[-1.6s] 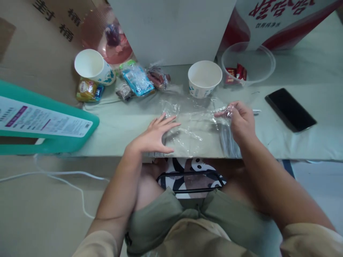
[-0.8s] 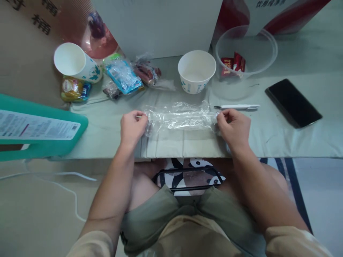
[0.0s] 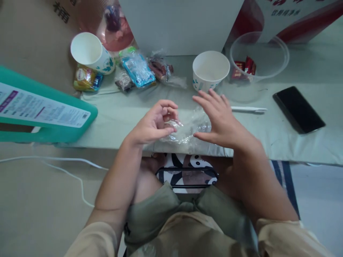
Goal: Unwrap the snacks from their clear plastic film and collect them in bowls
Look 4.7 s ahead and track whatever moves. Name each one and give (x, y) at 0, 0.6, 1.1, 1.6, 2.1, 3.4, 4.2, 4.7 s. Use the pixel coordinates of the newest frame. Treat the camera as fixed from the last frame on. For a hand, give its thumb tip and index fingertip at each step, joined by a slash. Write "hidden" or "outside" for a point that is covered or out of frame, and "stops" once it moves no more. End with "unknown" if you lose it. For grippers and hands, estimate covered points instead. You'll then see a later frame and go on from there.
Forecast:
clear plastic film: (186, 128) (195, 130) (202, 138) (200, 135) (199, 135) (196, 128) (198, 121) (201, 114)
left hand: (176, 134)/(174, 109) (177, 112)/(174, 106) (181, 120)/(172, 111) (175, 121)/(174, 115) (177, 125)/(177, 119) (180, 112)/(182, 121) (188, 113)/(187, 113) (189, 119)/(188, 111)
right hand: (193, 131)/(191, 109) (193, 131)/(203, 130) (198, 136)/(208, 134) (198, 135)/(207, 134) (197, 135)/(206, 134) (214, 114)/(215, 114) (209, 118)/(208, 114) (199, 124)/(209, 114)

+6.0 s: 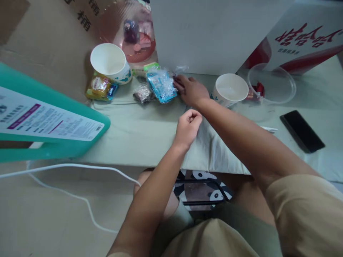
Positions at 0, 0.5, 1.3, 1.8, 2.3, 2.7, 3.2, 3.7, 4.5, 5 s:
clear plastic film: (180, 79) (201, 124) (227, 134) (206, 124) (212, 120) (216, 123) (205, 118) (219, 135) (218, 135) (212, 126)
red and pink snack packets: (178, 84) (198, 121) (227, 133) (206, 125) (211, 122) (216, 124) (206, 119) (217, 136) (213, 135) (208, 137)
white utility knife: (268, 130) (268, 130) (268, 130) (256, 127) (248, 132) (238, 135) (248, 126) (258, 121) stops
left hand: (199, 118)/(198, 120) (206, 119)/(195, 105) (232, 135)/(227, 131) (212, 124)/(200, 112) (220, 119)/(202, 115) (226, 122)/(210, 116) (205, 114)/(195, 117) (208, 132)/(208, 121) (202, 130)/(198, 132) (199, 102)/(187, 113)
right hand: (181, 95)/(176, 80) (202, 147)/(200, 125) (228, 132)/(230, 134) (249, 129)/(251, 117) (236, 129)/(228, 140) (228, 122)/(225, 141) (238, 124)/(233, 135) (235, 138)/(235, 122) (244, 125)/(238, 122) (217, 143)/(216, 128)

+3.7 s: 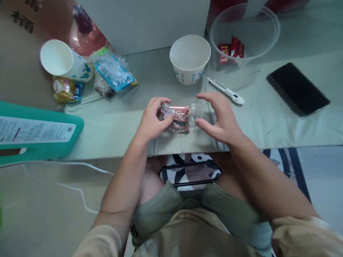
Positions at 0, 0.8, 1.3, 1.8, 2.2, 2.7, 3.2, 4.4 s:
clear plastic film: (182, 117) (183, 117) (173, 109) (173, 110) (168, 111) (169, 120) (171, 127) (174, 130)
red and pink snack packets: (177, 119) (174, 119) (173, 122) (173, 122) (172, 122) (213, 111) (242, 35) (242, 35)
left hand: (170, 116)/(169, 104) (159, 115)/(158, 118) (141, 84)/(140, 100) (132, 79)/(138, 99) (143, 81)/(145, 99) (143, 92)/(145, 104) (151, 95)/(151, 106) (145, 108)/(141, 111)
right hand: (196, 118)/(195, 100) (210, 101)/(206, 98) (186, 127)/(182, 110) (191, 141)/(201, 148) (175, 128)/(166, 115) (199, 119)/(204, 106) (203, 106)/(205, 76) (205, 124)/(200, 123)

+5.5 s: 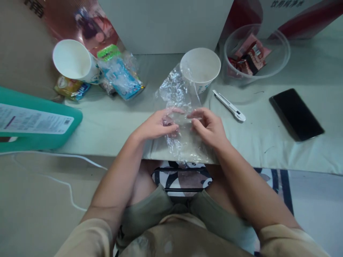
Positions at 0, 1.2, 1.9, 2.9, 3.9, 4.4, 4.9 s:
clear plastic film: (180, 114) (185, 119) (208, 112) hidden hidden hidden hidden
clear plastic film: (122, 78) (122, 78) (122, 78) (122, 78) (119, 77) (118, 82) (159, 100)
blue snack packets: (122, 79) (122, 79) (122, 79) (122, 79) (119, 79) (118, 83) (158, 100)
left hand: (182, 127)/(183, 115) (183, 117)/(179, 113) (195, 113)/(188, 105) (199, 77)/(204, 70) (126, 92)/(113, 89) (124, 96)/(112, 91) unknown
right hand: (191, 120)/(191, 117) (192, 121)/(198, 122) (208, 120)/(215, 112) (272, 119)/(304, 101) unknown

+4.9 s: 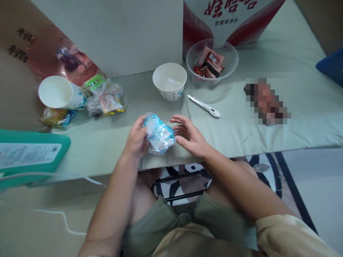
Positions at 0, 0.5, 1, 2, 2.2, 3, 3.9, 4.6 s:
clear plastic film: (137, 113) (178, 123) (170, 119) (148, 110) (160, 122) (170, 124) (169, 127) (158, 135)
blue snack packets: (137, 113) (175, 121) (168, 118) (150, 112) (161, 122) (173, 127) (174, 128) (174, 123)
white utility knife: (204, 106) (204, 106) (204, 107) (188, 122) (202, 112) (207, 108) (208, 111) (208, 111)
right hand: (173, 138)/(172, 117) (181, 129)/(181, 120) (203, 116)/(205, 106) (188, 129)/(187, 130) (205, 118)/(202, 111) (210, 113)/(203, 108) (186, 133)/(176, 136) (175, 126)/(179, 121)

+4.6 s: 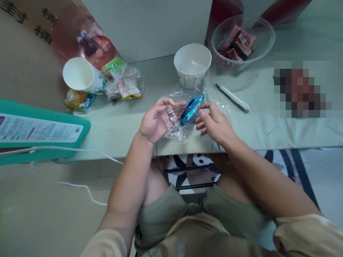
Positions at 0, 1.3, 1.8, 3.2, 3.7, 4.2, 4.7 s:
clear plastic film: (180, 118) (181, 114) (170, 135) (180, 107) (180, 95) (183, 120) (186, 138)
blue snack packets: (192, 109) (239, 46) stops
left hand: (169, 105)/(171, 107) (150, 101)/(154, 101) (156, 115)/(161, 120) (153, 93)/(149, 103) (152, 109)/(147, 101) (140, 95)/(140, 105) (167, 105)/(162, 114)
right hand: (195, 112)/(196, 108) (245, 42)/(250, 23) (188, 111)/(192, 100) (215, 92)/(219, 91) (217, 101)/(218, 89) (215, 100)/(218, 96) (203, 115)/(203, 98)

